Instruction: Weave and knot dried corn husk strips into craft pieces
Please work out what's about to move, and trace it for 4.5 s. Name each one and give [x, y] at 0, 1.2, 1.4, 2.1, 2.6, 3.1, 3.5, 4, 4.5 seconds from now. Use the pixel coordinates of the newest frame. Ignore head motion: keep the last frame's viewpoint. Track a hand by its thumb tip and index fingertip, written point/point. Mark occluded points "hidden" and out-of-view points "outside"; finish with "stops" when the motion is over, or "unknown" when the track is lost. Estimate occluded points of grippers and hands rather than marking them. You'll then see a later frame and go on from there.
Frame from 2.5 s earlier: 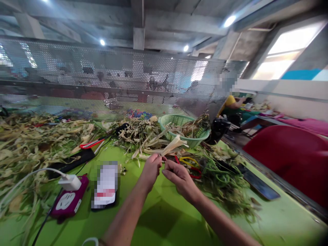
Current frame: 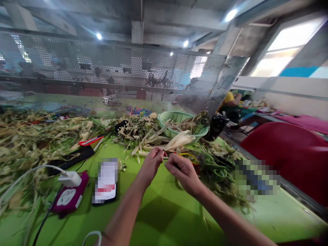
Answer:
pale corn husk craft piece: [175, 143] [175, 142] [177, 147] [167, 137] [173, 143] [175, 144] [175, 144] stops
left hand: [164, 151]/[165, 156] [167, 152]/[165, 157] [167, 154]/[166, 159] [161, 150]/[159, 151] [165, 154]/[167, 154] [165, 165]/[169, 155] [166, 163]/[173, 158] [164, 164]/[171, 160] [164, 164]/[170, 162]
right hand: [166, 163]/[174, 170] [173, 154]/[175, 161] [168, 160]/[172, 167] [165, 150]/[163, 150] [169, 148]/[170, 153] [169, 149]/[172, 156] [169, 151]/[170, 156] [168, 152]/[168, 158] [167, 152]/[168, 158]

